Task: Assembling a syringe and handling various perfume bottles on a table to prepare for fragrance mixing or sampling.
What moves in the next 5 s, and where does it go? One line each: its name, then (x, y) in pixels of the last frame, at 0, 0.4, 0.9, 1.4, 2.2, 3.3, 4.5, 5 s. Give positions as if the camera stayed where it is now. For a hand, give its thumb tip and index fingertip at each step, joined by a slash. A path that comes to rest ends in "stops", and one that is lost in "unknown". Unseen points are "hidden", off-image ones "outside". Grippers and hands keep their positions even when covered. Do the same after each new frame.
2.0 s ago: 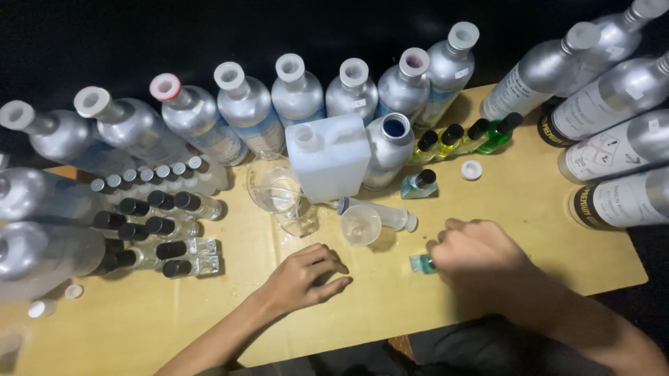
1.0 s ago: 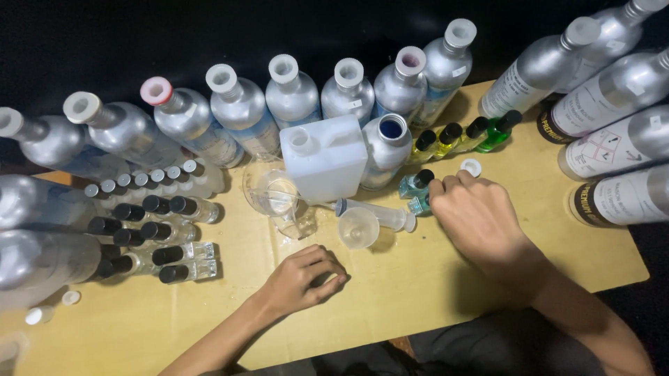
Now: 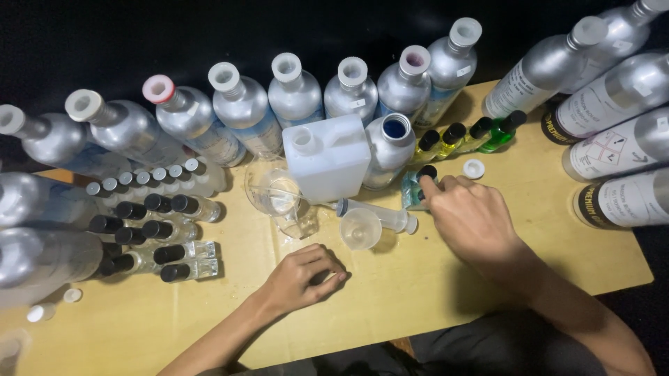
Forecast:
large translucent plastic syringe: (379, 216) (379, 216) (379, 216) (370, 218) (372, 219) (377, 200) (324, 185) (323, 186)
left hand: (345, 276)/(343, 276) (346, 276)/(344, 276) (343, 281)/(335, 283) (318, 292)/(313, 291) (192, 267)/(155, 280) (367, 227)/(365, 205) (343, 202)/(346, 123) (349, 205)/(347, 126)
right hand: (436, 202)/(441, 195) (432, 200)/(439, 192) (405, 236)/(403, 218) (386, 242)/(380, 213) (381, 232)/(374, 210) (396, 214)/(414, 188) (344, 197)/(327, 185) (342, 188)/(330, 191)

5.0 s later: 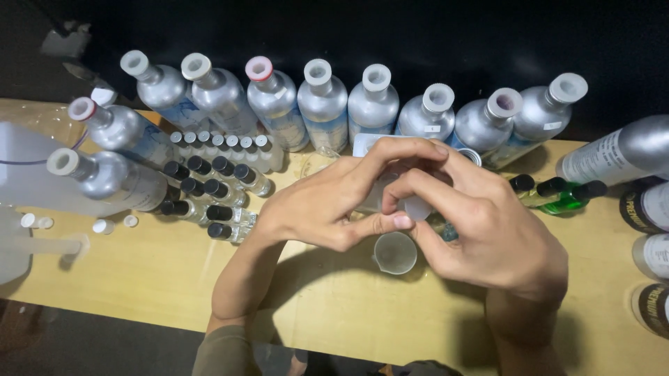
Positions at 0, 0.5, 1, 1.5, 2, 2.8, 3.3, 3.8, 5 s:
large translucent plastic syringe: (392, 198) (382, 196) (385, 195) (381, 195) (378, 197) (370, 204) (356, 192) (342, 204) (333, 217)
left hand: (413, 224)/(434, 152) (416, 219)/(435, 145) (429, 231)/(444, 130) (425, 230)/(440, 142) (427, 242)/(435, 154) (422, 281)/(421, 200) (355, 222)/(381, 190) (338, 235)/(367, 207) (330, 242)/(362, 220)
right hand: (407, 206)/(395, 205) (407, 201)/(388, 196) (406, 196)/(416, 212) (411, 199)/(420, 224) (424, 207)/(427, 233) (359, 218)/(385, 214) (362, 242)/(394, 168) (356, 240)/(358, 160) (338, 262)/(350, 170)

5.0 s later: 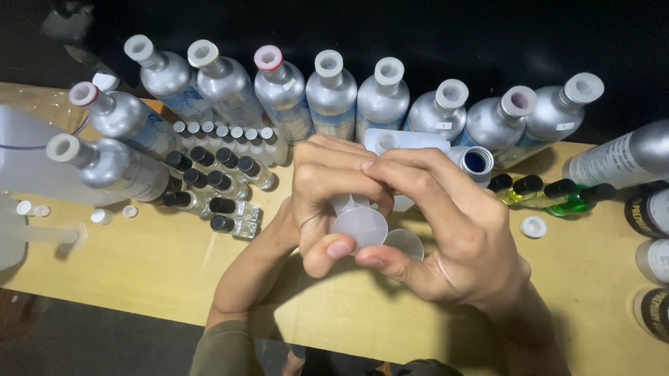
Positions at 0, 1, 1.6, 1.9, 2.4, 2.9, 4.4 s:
large translucent plastic syringe: (353, 214) (350, 216) (353, 221) (352, 219) (352, 215) (360, 216) (359, 188)
left hand: (355, 240)/(380, 219) (350, 232)/(377, 220) (352, 234)/(379, 225) (352, 226)/(379, 227) (350, 222)/(383, 207) (343, 218)/(377, 204) (367, 207)/(386, 162)
right hand: (359, 261)/(370, 166) (356, 259)/(368, 170) (357, 257)/(368, 174) (354, 252)/(366, 174) (356, 246)/(361, 167) (350, 246)/(359, 174) (348, 196)/(374, 135)

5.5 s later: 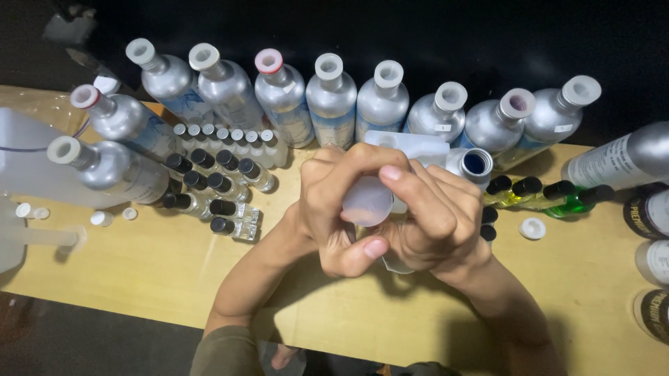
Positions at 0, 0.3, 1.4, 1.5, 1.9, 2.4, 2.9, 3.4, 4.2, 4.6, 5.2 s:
large translucent plastic syringe: (366, 201) (367, 201) (374, 216) (376, 219) (377, 221) (350, 205) (357, 209) (352, 208) (353, 205) (353, 207) (353, 218)
left hand: (383, 238)/(401, 167) (382, 241)/(401, 168) (418, 252)/(429, 191) (421, 234)/(437, 189) (423, 253)/(427, 190) (329, 251)/(389, 197) (357, 230)/(387, 211) (351, 223)/(388, 204) (351, 214)/(384, 199) (354, 213)/(386, 200) (351, 214)/(385, 207)
right hand: (364, 210)/(397, 180) (366, 193)/(416, 164) (383, 228)/(422, 163) (380, 230)/(419, 159) (371, 236)/(409, 143) (388, 231)/(387, 147) (368, 234)/(357, 149) (358, 229)/(353, 154) (362, 220)/(353, 158) (364, 221)/(355, 162) (364, 223)/(351, 173)

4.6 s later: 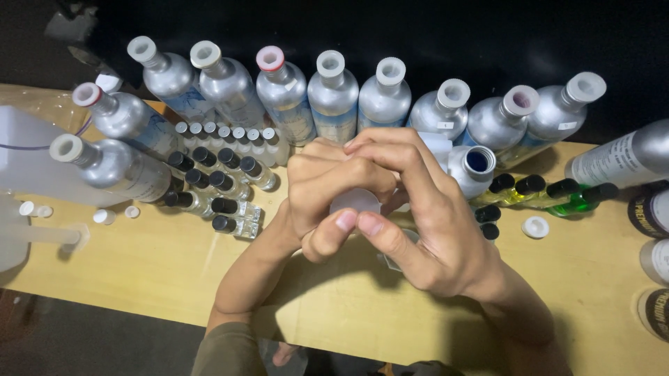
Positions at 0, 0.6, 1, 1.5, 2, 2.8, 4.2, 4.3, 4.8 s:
large translucent plastic syringe: (354, 204) (354, 216) (354, 215) (348, 215) (356, 174) (362, 190) (367, 191) (367, 189) (370, 175)
left hand: (355, 210)/(388, 197) (352, 211)/(386, 204) (342, 219)/(382, 206) (350, 229)/(381, 204) (367, 191)/(375, 162) (379, 222)/(391, 147) (401, 234)/(408, 134) (401, 237)/(404, 134) (409, 215)/(401, 110)
right hand: (365, 218)/(356, 159) (365, 220)/(352, 170) (369, 218)/(352, 171) (356, 235)/(348, 165) (358, 191)/(377, 160) (366, 199)/(374, 150) (380, 185)/(389, 139) (385, 171)/(385, 162) (366, 175)/(380, 146)

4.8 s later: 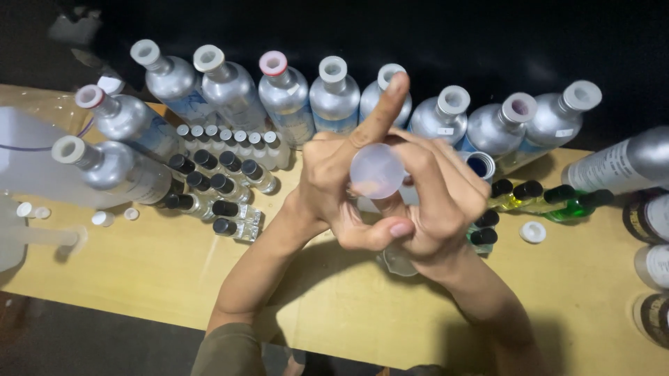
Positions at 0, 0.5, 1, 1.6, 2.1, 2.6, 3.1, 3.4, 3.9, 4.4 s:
large translucent plastic syringe: (374, 178) (384, 187) (395, 193) (399, 198) (383, 196) (384, 196) (380, 193) (373, 205) (363, 211) (360, 211)
left hand: (412, 218)/(404, 115) (416, 235)/(422, 135) (423, 244)/(428, 136) (421, 255)/(430, 137) (359, 255)/(387, 98) (358, 261)/(395, 104) (353, 207)/(410, 170) (338, 218)/(402, 181) (349, 253)/(394, 198) (350, 247)/(397, 206)
right hand: (372, 177)/(384, 150) (392, 190)/(399, 172) (394, 184)/(416, 178) (395, 209)/(420, 190) (380, 222)/(406, 177) (373, 183)/(389, 171) (370, 179)/(386, 158) (349, 205)/(379, 174) (378, 198)/(375, 201) (367, 203)/(371, 205)

